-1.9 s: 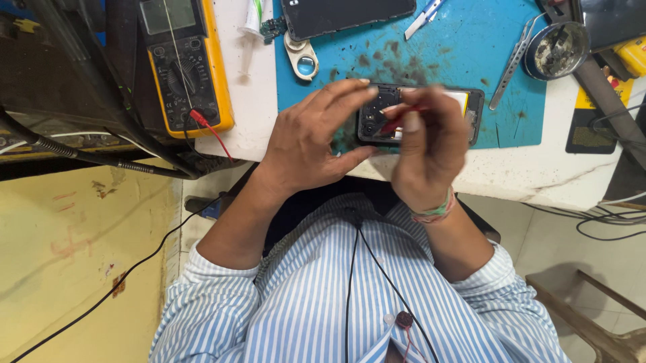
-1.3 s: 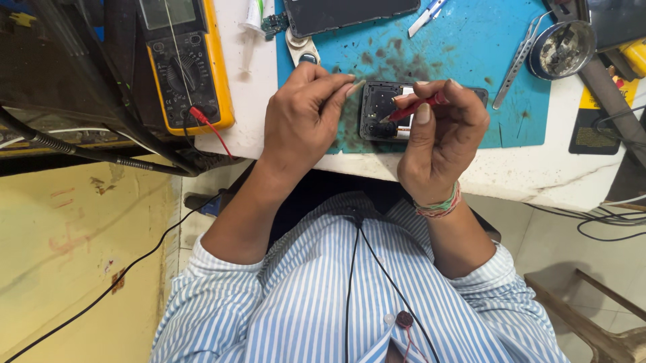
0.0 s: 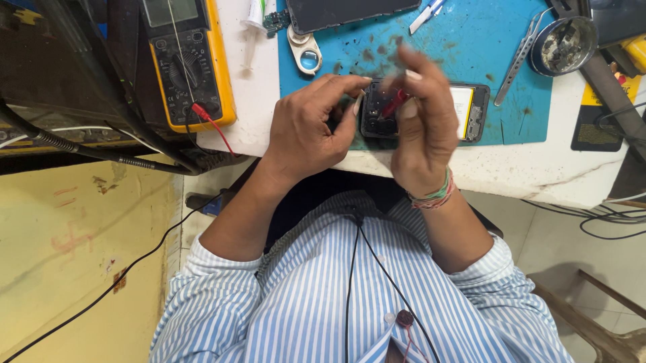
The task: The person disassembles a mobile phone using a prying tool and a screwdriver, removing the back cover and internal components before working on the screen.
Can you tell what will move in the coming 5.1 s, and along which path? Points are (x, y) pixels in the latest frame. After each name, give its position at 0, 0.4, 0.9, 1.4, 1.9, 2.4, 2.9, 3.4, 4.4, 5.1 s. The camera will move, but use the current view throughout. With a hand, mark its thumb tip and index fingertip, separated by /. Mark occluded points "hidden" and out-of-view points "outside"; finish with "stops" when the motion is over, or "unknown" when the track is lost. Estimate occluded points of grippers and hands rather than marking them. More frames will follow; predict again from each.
red precision screwdriver: (396, 103) (393, 105) (412, 98) hidden hidden hidden (394, 91) (436, 82) (410, 81) hidden
opened phone with white battery: (425, 111) (423, 112) (419, 109) (419, 109) (430, 109) (430, 110) (428, 110) (420, 107) (416, 105) (437, 106)
left hand: (353, 108)/(365, 79) (359, 118)/(370, 88) (352, 90)/(356, 74) (345, 75)/(341, 27) (353, 93)/(359, 46) (359, 98)/(363, 57) (355, 116)/(368, 75) (351, 78)/(353, 57) (354, 92)/(357, 47) (353, 88)/(357, 43)
right hand: (404, 106)/(403, 84) (403, 105)/(405, 79) (429, 99)/(463, 74) (368, 124)/(373, 115) (368, 110)/(364, 96) (374, 110)/(370, 92) (396, 100)/(414, 69) (451, 84)/(490, 58) (416, 84)/(444, 59) (362, 89)/(359, 73)

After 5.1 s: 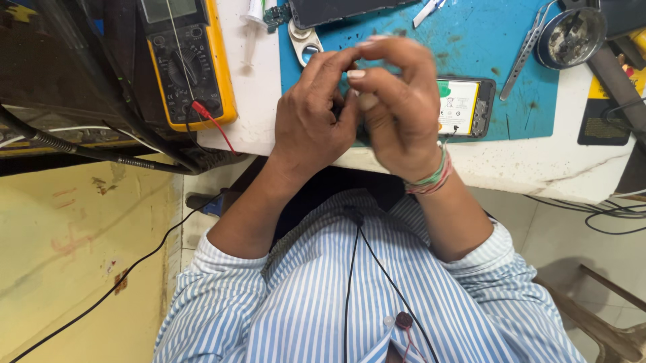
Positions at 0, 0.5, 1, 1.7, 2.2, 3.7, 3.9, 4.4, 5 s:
red precision screwdriver: hidden hidden (384, 79) (388, 83) (429, 64) (380, 143) (373, 126) hidden hidden
opened phone with white battery: (438, 106) (444, 104) (432, 103) (432, 104) (421, 106) (430, 106) (431, 105) (433, 104) (439, 105)
left hand: (353, 88)/(357, 43) (353, 92)/(357, 45) (351, 93)/(359, 45) (352, 93)/(363, 47) (371, 109)/(374, 67) (367, 90)/(360, 41) stops
right hand: (362, 90)/(359, 74) (379, 84)/(375, 62) (394, 73)/(392, 47) (393, 83)/(394, 54) (440, 64)/(477, 35) (372, 145)/(369, 144) (362, 136)/(359, 134) (369, 122)/(368, 110) (371, 120)/(366, 102)

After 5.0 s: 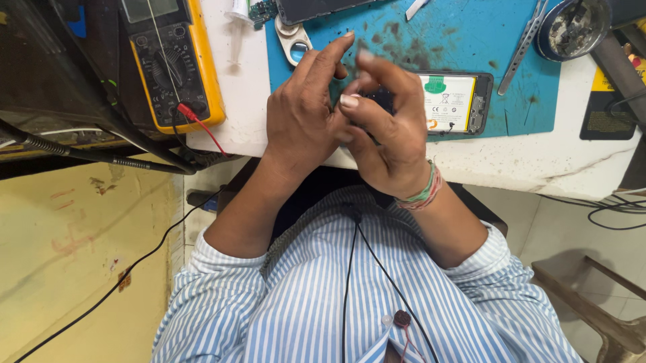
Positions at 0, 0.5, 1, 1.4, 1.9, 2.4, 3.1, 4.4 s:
red precision screwdriver: hidden (440, 74) (528, 101) (469, 154) (505, 142) (504, 142) (602, 107) (567, 69)
left hand: (353, 85)/(348, 34) (361, 116)/(370, 72) (346, 64)/(342, 35) (395, 149)/(390, 52) (393, 144)/(388, 51) (393, 143)/(386, 52) (391, 141)/(384, 58) (391, 151)/(381, 52)
right hand: (358, 121)/(351, 103) (451, 75)/(495, 39) (532, 102)/(583, 81) (446, 139)/(467, 114) (476, 132)/(486, 140) (491, 124)/(503, 111) (587, 110)/(589, 102) (570, 59)/(626, 52)

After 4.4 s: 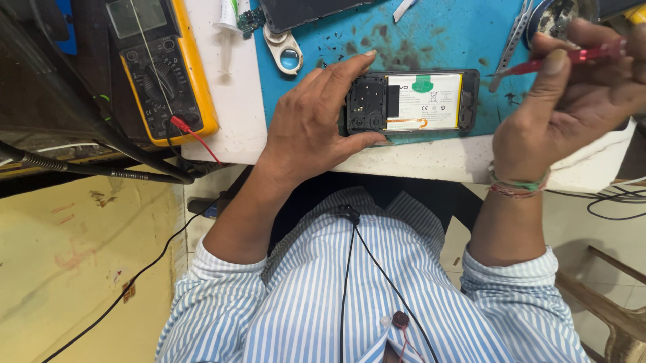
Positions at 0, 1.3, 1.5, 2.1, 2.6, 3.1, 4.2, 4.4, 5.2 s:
red precision screwdriver: (557, 61) (510, 61) (515, 55) (521, 53) (516, 48) (516, 55) (534, 85) (517, 95) (508, 71)
left hand: (385, 151)/(369, 52) (378, 145)/(367, 66) (377, 145)/(360, 72) (444, 148)/(438, 116) (444, 146)/(438, 115) (443, 147)/(437, 115) (436, 130)/(426, 122) (435, 131)/(426, 122) (359, 81)/(363, 45)
right hand: (560, 51)/(616, 42) (527, 54)/(555, 21) (533, 45)/(566, 4) (541, 49)/(564, 10) (530, 50)/(561, 3) (523, 54)/(563, 16) (548, 83)/(601, 64) (511, 89)/(556, 77) (519, 74)/(538, 46)

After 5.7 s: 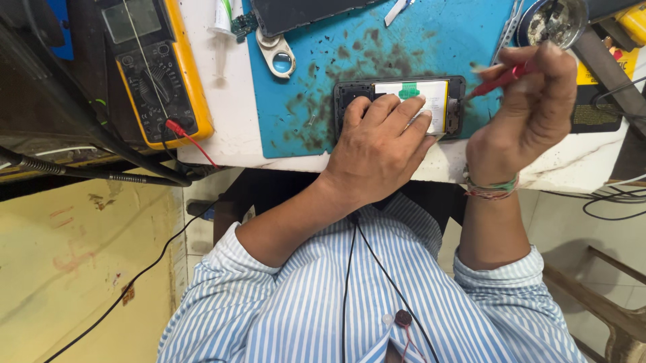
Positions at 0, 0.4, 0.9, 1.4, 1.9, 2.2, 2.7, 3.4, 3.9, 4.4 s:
red precision screwdriver: (502, 80) (495, 84) (507, 75) (522, 106) (509, 103) (475, 107) (490, 98) (493, 96) (498, 89) (527, 123)
right hand: (521, 76)/(544, 46) (518, 85)/(539, 50) (519, 77)/(559, 41) (540, 108)/(591, 90) (521, 100)/(561, 88) (490, 99)/(508, 82) (523, 98)/(538, 70) (513, 91)/(535, 62) (513, 92)/(551, 64) (549, 126)/(604, 115)

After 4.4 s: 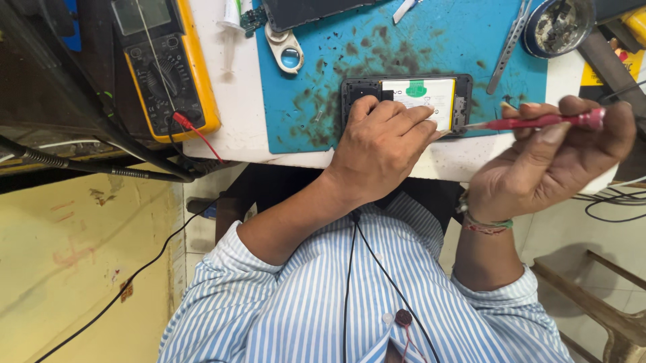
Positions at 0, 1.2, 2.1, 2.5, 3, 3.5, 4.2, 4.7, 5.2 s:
red precision screwdriver: (533, 122) (494, 124) (505, 124) (511, 121) (524, 58) (519, 64) (504, 52) (499, 42) (503, 41)
black phone back cover: (322, 8) (322, 8) (322, 8) (322, 8) (322, 8) (322, 8) (322, 8) (327, 1) outside
left hand: (430, 138)/(431, 124) (426, 136)/(426, 123) (427, 136)/(424, 124) (434, 144)/(435, 123) (434, 140)/(422, 127) (433, 141)/(423, 127) (373, 81)/(369, 71) (316, 42)/(316, 6) (430, 130)/(422, 111)
right hand: (556, 125)/(611, 115) (512, 122)/(522, 102) (514, 126)/(563, 104) (551, 118)/(600, 106) (541, 54)/(588, 36) (532, 60)/(576, 41) (508, 52)/(535, 21) (509, 39)/(529, 2) (517, 34)/outside

